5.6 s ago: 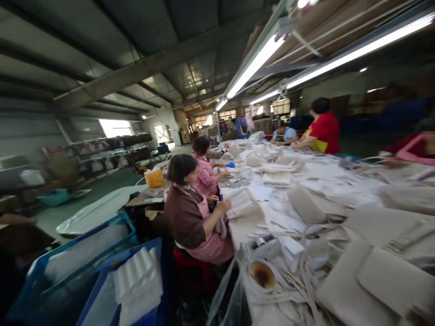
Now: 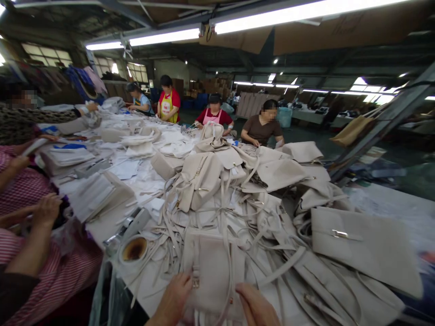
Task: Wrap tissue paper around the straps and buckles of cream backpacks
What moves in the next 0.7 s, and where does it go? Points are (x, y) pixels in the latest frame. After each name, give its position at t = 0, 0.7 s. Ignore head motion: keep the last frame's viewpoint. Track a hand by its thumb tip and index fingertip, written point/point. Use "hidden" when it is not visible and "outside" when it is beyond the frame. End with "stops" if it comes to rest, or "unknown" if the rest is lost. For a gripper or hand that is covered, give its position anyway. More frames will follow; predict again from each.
left hand: (185, 292)/(195, 290) (192, 285)/(204, 269)
right hand: (232, 299)/(222, 289) (247, 273)/(242, 278)

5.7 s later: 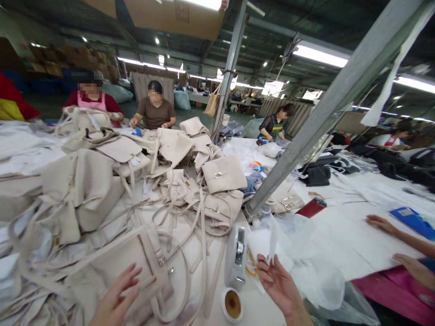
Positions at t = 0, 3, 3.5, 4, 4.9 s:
cream backpack: (119, 276) (120, 284) (109, 295) (111, 293) (108, 297)
white tissue paper: (264, 241) (138, 296) (127, 308) (92, 318) outside
left hand: (135, 284)/(139, 272) (103, 305)/(97, 305) (86, 313)/(81, 325) (93, 321)/(76, 324) (87, 324)/(97, 317)
right hand: (273, 255)/(268, 258) (148, 304)/(141, 288) (130, 318)/(128, 313) outside outside

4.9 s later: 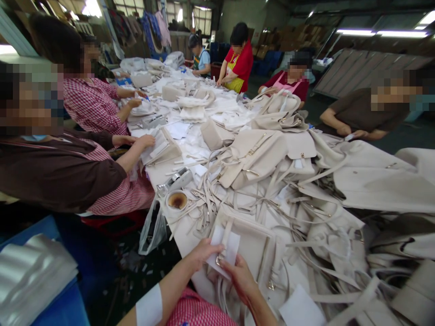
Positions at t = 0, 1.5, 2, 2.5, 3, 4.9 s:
white tissue paper: (224, 251) (219, 244) (219, 241) (223, 239) (217, 252) (220, 240)
left hand: (224, 248)/(226, 248) (227, 243)/(227, 242) (220, 246)/(222, 233) unknown
right hand: (220, 260)/(221, 250) (224, 236)/(220, 242) (222, 232)/(221, 239) (225, 229)/(222, 244) (225, 232)/(224, 243) unknown

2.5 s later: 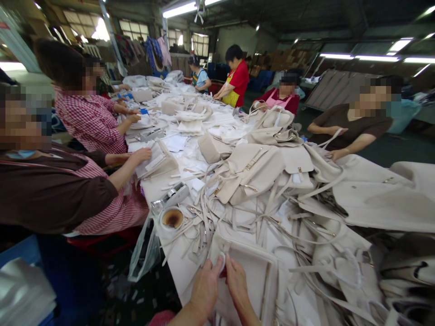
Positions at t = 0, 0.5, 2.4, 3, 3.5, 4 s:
white tissue paper: (221, 265) (215, 282) (218, 266) (218, 276) (216, 279) (214, 285)

